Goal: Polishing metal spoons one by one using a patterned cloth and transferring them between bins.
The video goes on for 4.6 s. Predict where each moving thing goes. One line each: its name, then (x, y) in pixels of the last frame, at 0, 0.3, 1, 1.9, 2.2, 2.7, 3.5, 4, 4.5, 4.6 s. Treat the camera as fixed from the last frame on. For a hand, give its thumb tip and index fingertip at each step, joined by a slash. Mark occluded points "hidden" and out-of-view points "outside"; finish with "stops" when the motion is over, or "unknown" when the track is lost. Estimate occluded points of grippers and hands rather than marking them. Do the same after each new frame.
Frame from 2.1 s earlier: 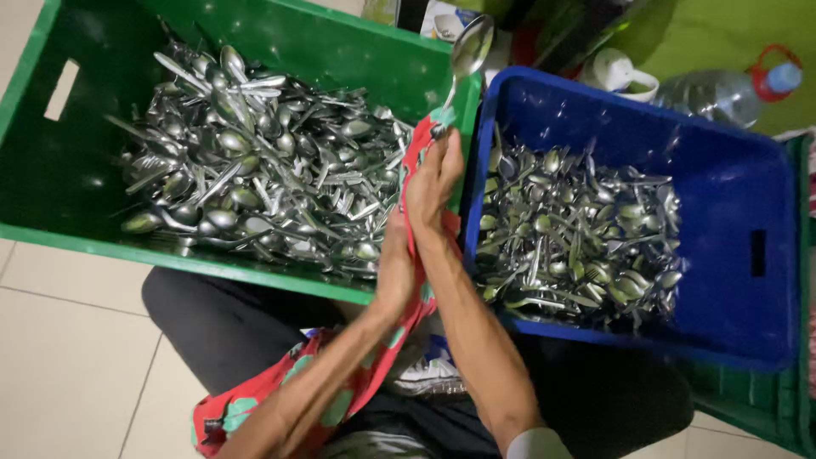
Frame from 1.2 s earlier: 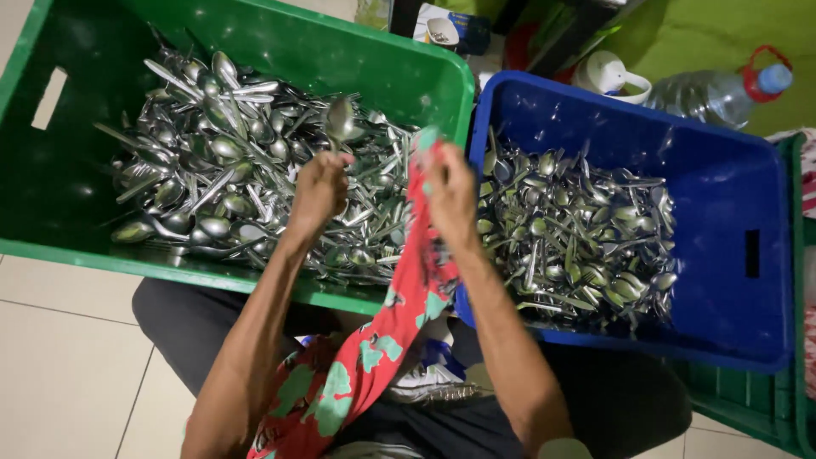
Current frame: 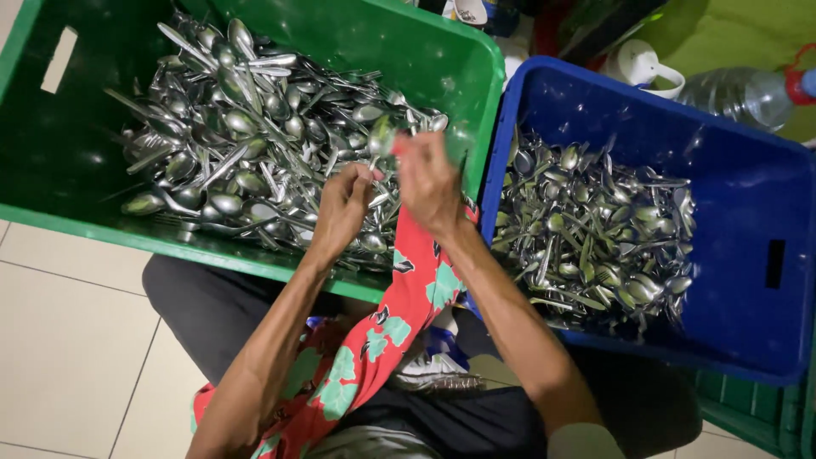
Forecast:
red floral cloth: (383, 334) (383, 331) (389, 324) (370, 338) (365, 334) (375, 334) (363, 340) (351, 340) (364, 328) (370, 319)
metal spoon: (375, 156) (383, 158) (387, 151) (361, 177) (358, 161) (380, 168) hidden hidden hidden hidden
left hand: (366, 177)/(385, 181) (371, 178)/(387, 193) (369, 172)/(374, 181) (346, 122)/(375, 122) (353, 118)/(388, 119) (385, 135)/(387, 104) (321, 127)/(331, 127) (294, 92)/(285, 85) (365, 158)/(357, 157) (373, 187)/(371, 187)
right hand: (405, 151)/(397, 141) (417, 133)/(410, 126) (423, 125)/(420, 113) (386, 167)/(373, 182) (365, 146)/(363, 144) (401, 135)/(388, 128) (371, 166)/(376, 148) (358, 215)/(356, 215) (366, 169)/(369, 159) (375, 161)/(376, 153)

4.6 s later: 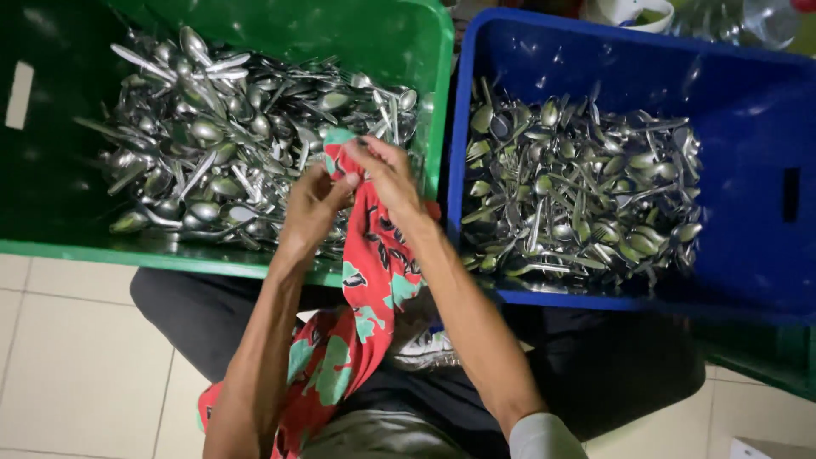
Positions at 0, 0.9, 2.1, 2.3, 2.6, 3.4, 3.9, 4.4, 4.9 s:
red floral cloth: (363, 306) (401, 295) (370, 269) (375, 263) (379, 258) (360, 271) (366, 260) (365, 259) (364, 279)
left hand: (347, 173)/(347, 173) (326, 180)/(336, 151) (335, 146)/(336, 144) (342, 145)/(336, 153) (327, 87)/(333, 107) (284, 163)/(274, 157) (254, 137)/(244, 117) (333, 156)/(334, 165) (301, 153)/(292, 144)
right hand: (345, 144)/(349, 136) (501, 245)/(509, 153) (446, 108)/(435, 104) (442, 108)/(432, 111) (439, 104)/(433, 112) (428, 101)/(426, 104) (424, 100)/(424, 93) (424, 100)/(423, 95) (406, 97)/(420, 91)

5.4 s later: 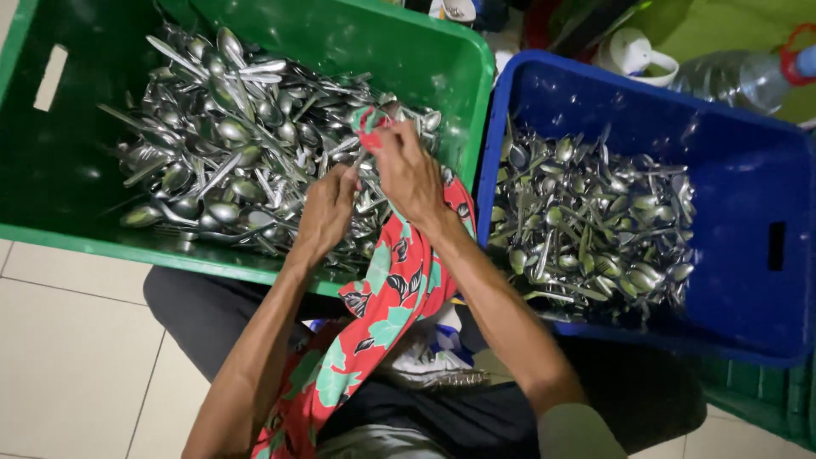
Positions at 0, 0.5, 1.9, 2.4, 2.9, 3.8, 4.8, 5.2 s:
metal spoon: (358, 161) (363, 156) (367, 157) (368, 123) (396, 127) (361, 176) (327, 145) (333, 156)
left hand: (346, 173)/(356, 194) (347, 177)/(359, 196) (349, 190)/(351, 188) (362, 166)/(364, 168) (392, 189)/(372, 159) (340, 88)/(368, 104) (307, 84)/(332, 88) (297, 83)/(314, 109)
right hand: (378, 146)/(378, 131) (387, 132)/(389, 122) (389, 128)/(380, 122) (388, 135)/(377, 146) (392, 122)/(385, 129) (339, 165)/(348, 162) (344, 194)/(331, 168) (360, 199)/(384, 207)

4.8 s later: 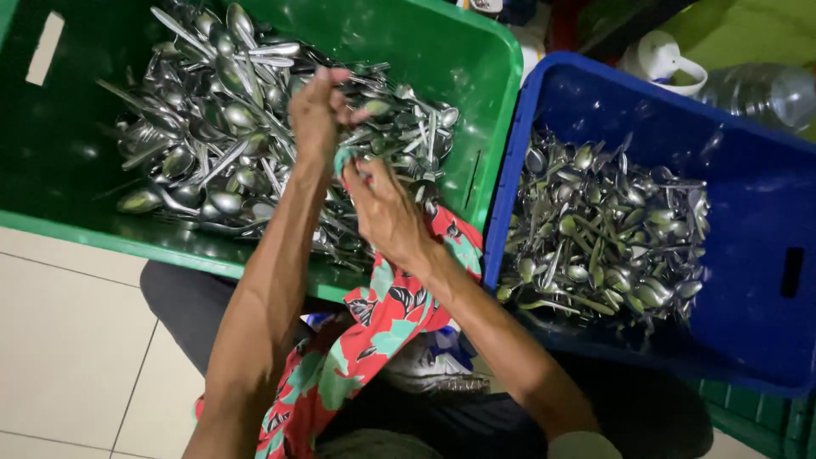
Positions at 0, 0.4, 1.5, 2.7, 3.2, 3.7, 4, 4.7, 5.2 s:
red floral cloth: (376, 329) (380, 330) (375, 323) (383, 312) (381, 316) (376, 318) (371, 330) (358, 331) (357, 332)
metal spoon: (339, 140) (343, 150) (356, 136) (376, 178) (373, 190) (355, 174) hidden hidden hidden
left hand: (320, 72)/(346, 78) (309, 71)/(325, 100) (312, 71)/(349, 94) (379, 108)/(399, 106) (345, 83)/(380, 68) (336, 74)/(358, 104) (292, 78)/(313, 104) (351, 143)/(345, 135) (359, 105)/(348, 94)
right hand: (356, 193)/(343, 165) (371, 199)/(395, 208) (385, 189)/(389, 185) (406, 115)/(420, 98) (376, 131)/(372, 126) (378, 182)/(380, 180) (351, 228)/(357, 229) (350, 242)/(354, 241) (346, 245)/(354, 243)

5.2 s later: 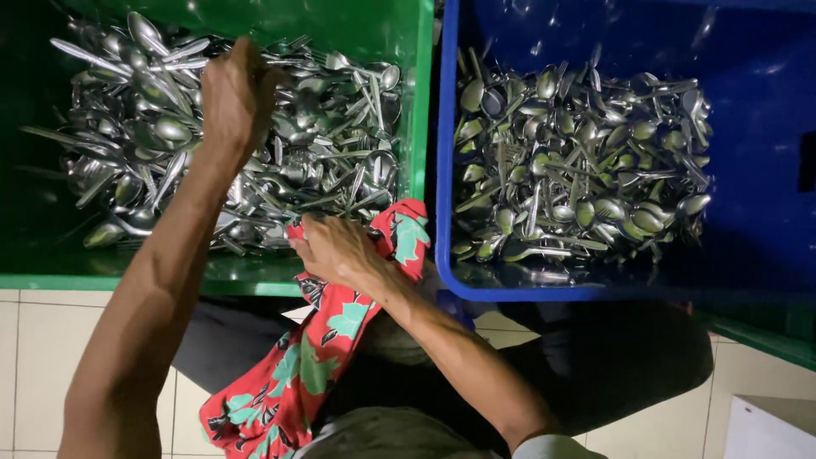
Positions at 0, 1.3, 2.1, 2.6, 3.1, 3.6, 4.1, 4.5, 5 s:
red floral cloth: (329, 329) (319, 318) (329, 310) (330, 311) (333, 296) (327, 307) (339, 296) (340, 291) (333, 301)
metal spoon: hidden (268, 124) (287, 141) (290, 144) (290, 125) (291, 132) (285, 122) (277, 116) (302, 106)
left hand: (282, 82)/(265, 73) (255, 167)/(262, 163) (276, 164)/(291, 181) (276, 165)/(293, 184) (268, 169)/(285, 172) (275, 168)/(295, 182) (272, 170)/(286, 178) (272, 162)/(296, 169) (311, 159)/(323, 172)
right hand: (297, 244)/(310, 238) (441, 126)/(439, 107) (315, 115)/(309, 107) (320, 119)/(312, 118) (371, 78)/(359, 47) (321, 112)/(293, 91) (358, 90)/(349, 66) (347, 86)/(349, 77) (323, 98)/(326, 99)

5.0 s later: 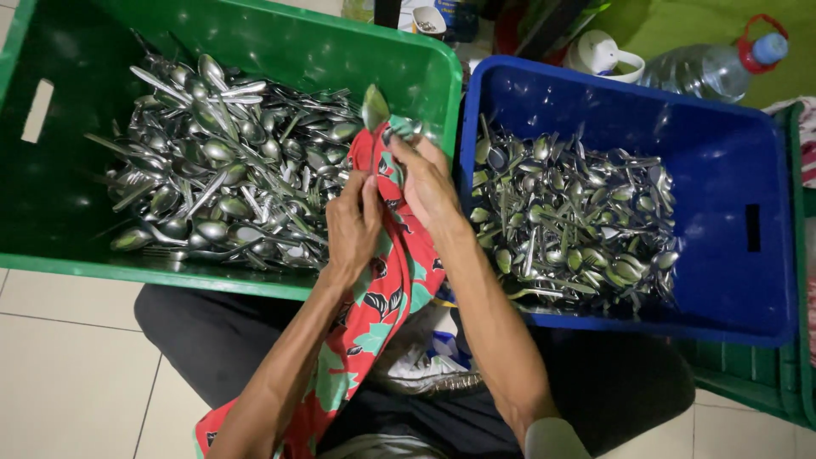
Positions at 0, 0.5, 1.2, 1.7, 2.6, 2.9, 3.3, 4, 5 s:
red floral cloth: (372, 303) (380, 326) (360, 321) (357, 329) (356, 321) (351, 324) (356, 325) (364, 321) (369, 320)
metal spoon: (374, 138) (410, 134) (330, 164) (331, 174) (348, 176) (313, 189) (325, 159) (361, 209) (353, 180)
left hand: (374, 178)/(380, 191) (412, 221)/(407, 196) (295, 107)/(322, 118) (327, 122)/(330, 134) (306, 104)/(352, 126) (238, 73)/(287, 91) (294, 121)/(307, 98) (341, 174)/(366, 165) (342, 167)/(343, 142)
right hand: (389, 134)/(389, 137) (415, 131)/(405, 140) (347, 194)/(340, 186) (355, 207)/(355, 196) (360, 214)/(350, 220) (354, 236)/(356, 246) (354, 228)/(348, 229) (367, 167)/(363, 165) (355, 173)/(353, 148)

